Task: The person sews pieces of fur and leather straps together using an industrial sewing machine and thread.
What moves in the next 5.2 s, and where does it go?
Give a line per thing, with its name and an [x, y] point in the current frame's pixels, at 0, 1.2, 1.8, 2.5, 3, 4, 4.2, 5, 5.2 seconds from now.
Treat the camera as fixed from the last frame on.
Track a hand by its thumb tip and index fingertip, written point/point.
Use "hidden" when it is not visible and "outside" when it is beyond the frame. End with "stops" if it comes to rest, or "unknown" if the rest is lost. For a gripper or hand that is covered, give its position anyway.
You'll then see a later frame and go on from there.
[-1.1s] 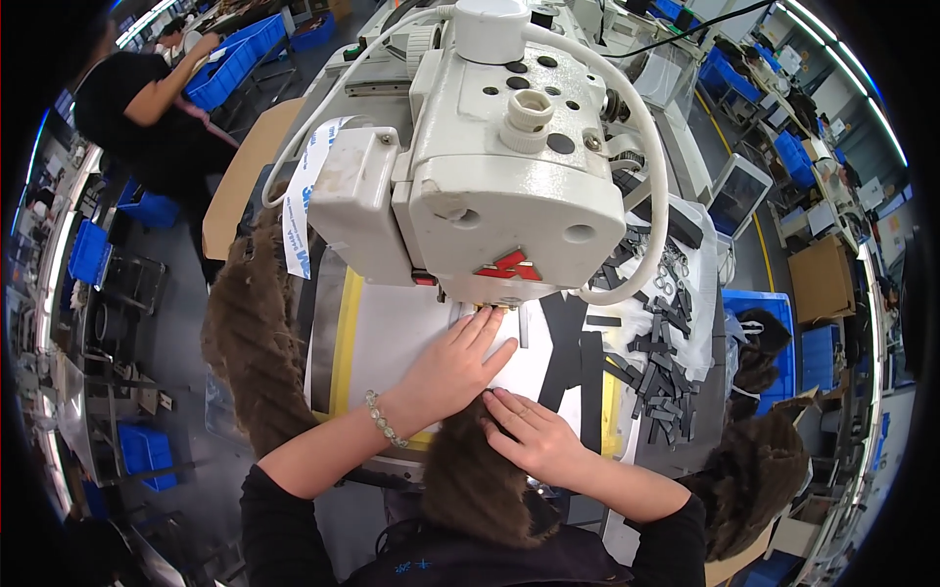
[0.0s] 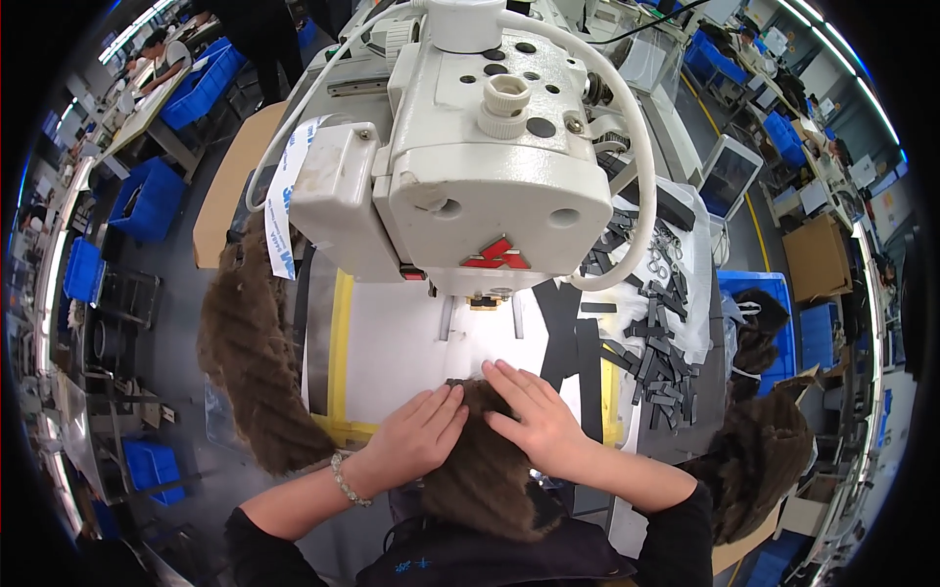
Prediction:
brown fur piece: [482, 462] [494, 417] [490, 411] [490, 413] [487, 407] stops
left hand: [446, 430]/[461, 409] [466, 358]/[474, 341] [464, 335]/[468, 324] [457, 338]/[461, 333] [453, 334]/[456, 327] [452, 335]/[452, 333] stops
right hand: [510, 430]/[496, 411] [514, 363]/[510, 352] [512, 344]/[507, 330] [512, 346]/[507, 334] [522, 340]/[521, 333] [517, 350]/[517, 340] [517, 351]/[516, 340] [518, 339]/[519, 329] [514, 338]/[516, 331]

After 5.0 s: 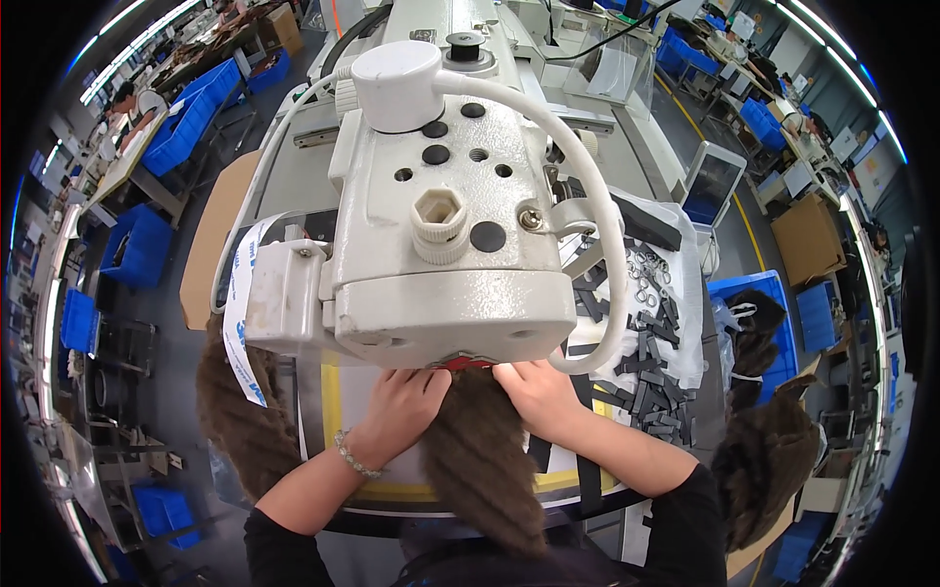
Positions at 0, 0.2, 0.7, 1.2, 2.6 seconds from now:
left hand: [435, 386]/[436, 384] [434, 386]/[434, 384] [436, 461]/[465, 403] [422, 536]/[482, 509] [489, 502]/[496, 499]
right hand: [507, 386]/[506, 378] [502, 386]/[503, 380] [506, 389]/[504, 383] [541, 485]/[521, 435] [634, 296]/[646, 293]

